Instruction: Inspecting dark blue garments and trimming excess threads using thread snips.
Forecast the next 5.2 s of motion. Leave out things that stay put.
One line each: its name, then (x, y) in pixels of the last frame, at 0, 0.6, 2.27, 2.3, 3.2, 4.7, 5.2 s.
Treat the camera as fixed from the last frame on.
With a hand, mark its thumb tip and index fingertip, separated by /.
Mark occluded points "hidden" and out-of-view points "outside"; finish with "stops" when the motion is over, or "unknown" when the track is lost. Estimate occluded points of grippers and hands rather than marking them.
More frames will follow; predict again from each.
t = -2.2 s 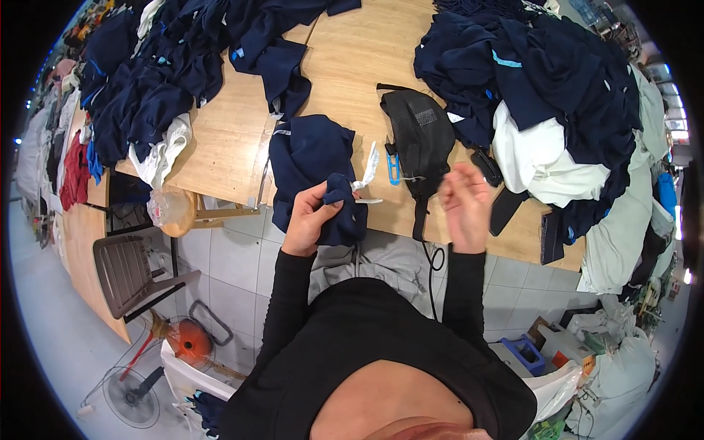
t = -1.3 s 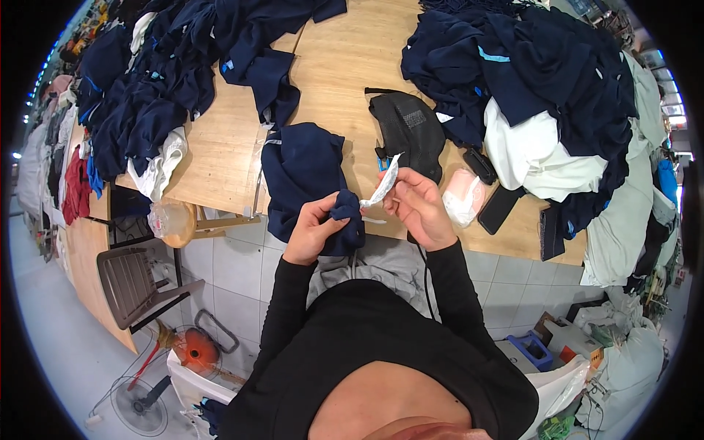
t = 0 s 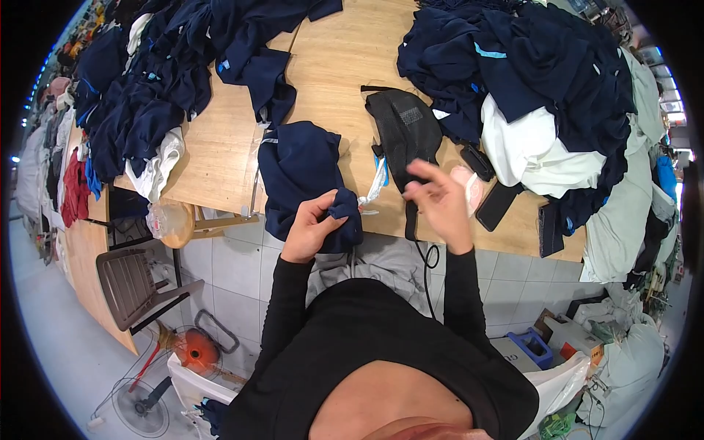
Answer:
white fabric strip: (373, 191) (368, 188) (367, 190) (367, 190) (357, 179) (362, 184) (364, 189)
left hand: (348, 216)/(356, 210) (342, 213)/(351, 206) (365, 206)/(361, 205) (369, 208)/(362, 206) (356, 195)/(348, 200) (358, 209)/(354, 204) (358, 209)/(354, 203)
right hand: (409, 185)/(413, 166) (442, 162)/(441, 155) (374, 209)/(376, 203) (373, 211)/(376, 204) (366, 205)/(373, 200) (367, 210)/(372, 205) (370, 207)/(377, 205)

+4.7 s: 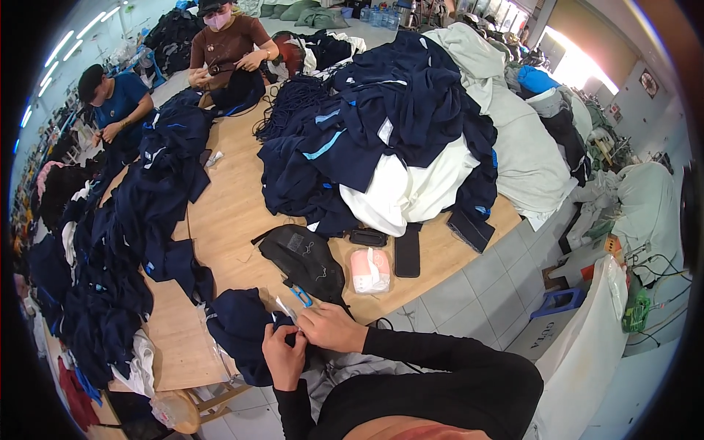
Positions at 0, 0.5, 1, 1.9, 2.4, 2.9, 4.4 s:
dark blue garment: (241, 330) (243, 330) (241, 330) (239, 337) (233, 341) (235, 343) (242, 329)
white fabric strip: (290, 315) (294, 316) (299, 326) (298, 324) (310, 323) (315, 320) (296, 319)
left hand: (299, 333)/(295, 331) (300, 333)/(295, 331) (301, 332)/(296, 331) (299, 329)/(295, 327) (309, 328)/(303, 322) (314, 329)/(310, 326) (298, 330)/(295, 327)
right hand: (306, 330)/(307, 325) (307, 327)/(310, 323) (306, 328)/(311, 322) (314, 327)/(315, 320) (314, 320)/(317, 315) (319, 317)/(322, 312) (300, 320)/(301, 315)

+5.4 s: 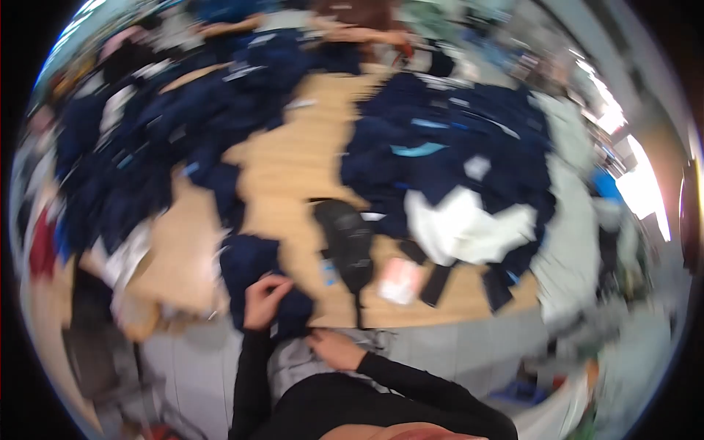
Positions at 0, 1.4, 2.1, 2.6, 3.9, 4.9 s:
white fabric strip: hidden (335, 285) (314, 294) (317, 309) (317, 304) (313, 303)
left hand: (288, 285)/(290, 285) (310, 303)/(307, 301) (314, 302)/(310, 295) (312, 302)/(311, 297) (316, 308)/(312, 300) (312, 311)/(308, 305)
right hand: (319, 351)/(313, 342) (342, 288)/(340, 282) (322, 298)/(320, 293) (323, 298)/(320, 292) (320, 301)/(321, 295) (315, 302)/(318, 298)

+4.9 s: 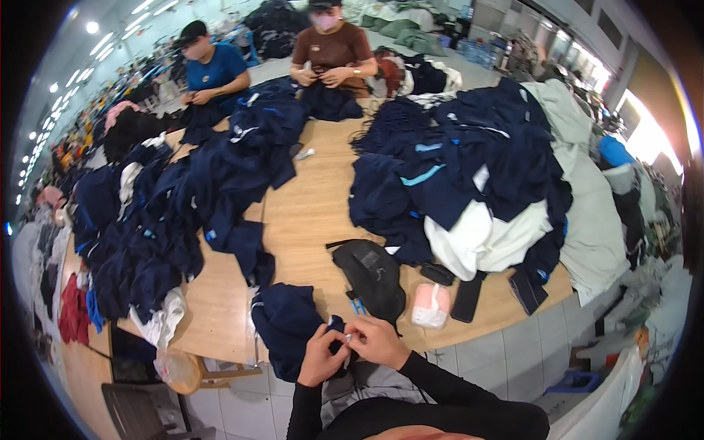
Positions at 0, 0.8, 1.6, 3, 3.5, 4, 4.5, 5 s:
white fabric strip: (349, 338) (341, 343) (347, 338) (361, 339) (355, 347) (350, 335) (342, 329) (348, 321)
left hand: (349, 345)/(344, 341) (339, 344)/(335, 343) (348, 338)/(344, 335) (355, 340)/(352, 335) (351, 344)/(346, 340) (350, 340)/(343, 334) (340, 334)/(336, 331) (341, 334)/(337, 330)
right hand: (350, 337)/(352, 333) (347, 341)/(346, 337) (352, 337)/(355, 333) (359, 336)/(363, 330) (354, 333)/(357, 329) (355, 333)/(357, 329) (350, 326)/(353, 322) (352, 317)/(351, 317)

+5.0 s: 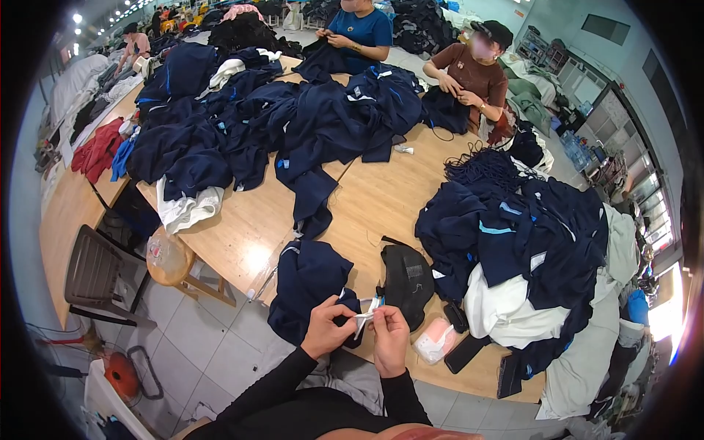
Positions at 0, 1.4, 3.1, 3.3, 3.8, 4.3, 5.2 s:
white fabric strip: (368, 313) (384, 317) (352, 304) (344, 303) (340, 322) (352, 294) (347, 288)
left hand: (355, 321)/(353, 316) (352, 330)/(349, 332) (349, 305)/(359, 294) (354, 308)/(365, 302) (333, 284)/(337, 281) (350, 308)/(351, 287) (348, 298)/(347, 293)
right hand: (374, 312)/(373, 312) (360, 321)/(368, 309) (358, 304)/(356, 299) (353, 309)/(356, 297) (345, 330)/(343, 322) (358, 314)/(358, 303) (354, 333)/(349, 325)

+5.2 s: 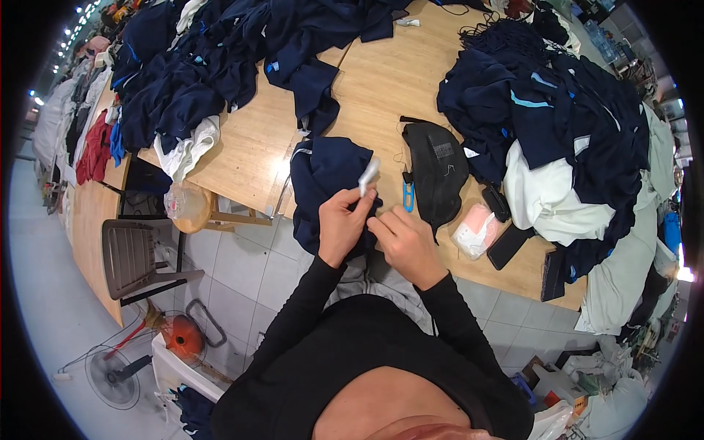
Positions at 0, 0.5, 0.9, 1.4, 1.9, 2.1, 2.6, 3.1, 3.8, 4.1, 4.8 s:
white fabric strip: (367, 179) (361, 214) (368, 224) (383, 217) (395, 207) (384, 214) (371, 217) (358, 218) (375, 222) stops
left hand: (370, 191)/(369, 185) (376, 209)/(378, 210) (375, 210)/(365, 210) (390, 224)/(373, 228) (381, 223)/(383, 216) (378, 217)/(376, 212) (374, 214)/(373, 206) (372, 218)/(369, 213) (384, 223)/(382, 216) (387, 224)/(386, 218) (380, 223)/(379, 216)
right hand: (383, 232)/(375, 222) (384, 224)/(389, 217) (385, 213)/(393, 209) (391, 213)/(399, 210) (391, 210)/(396, 207) (384, 221)/(395, 206) (376, 225)/(383, 215) (386, 230)/(393, 226) (390, 230)/(399, 231) (393, 226)/(400, 224) (400, 217)/(398, 216)

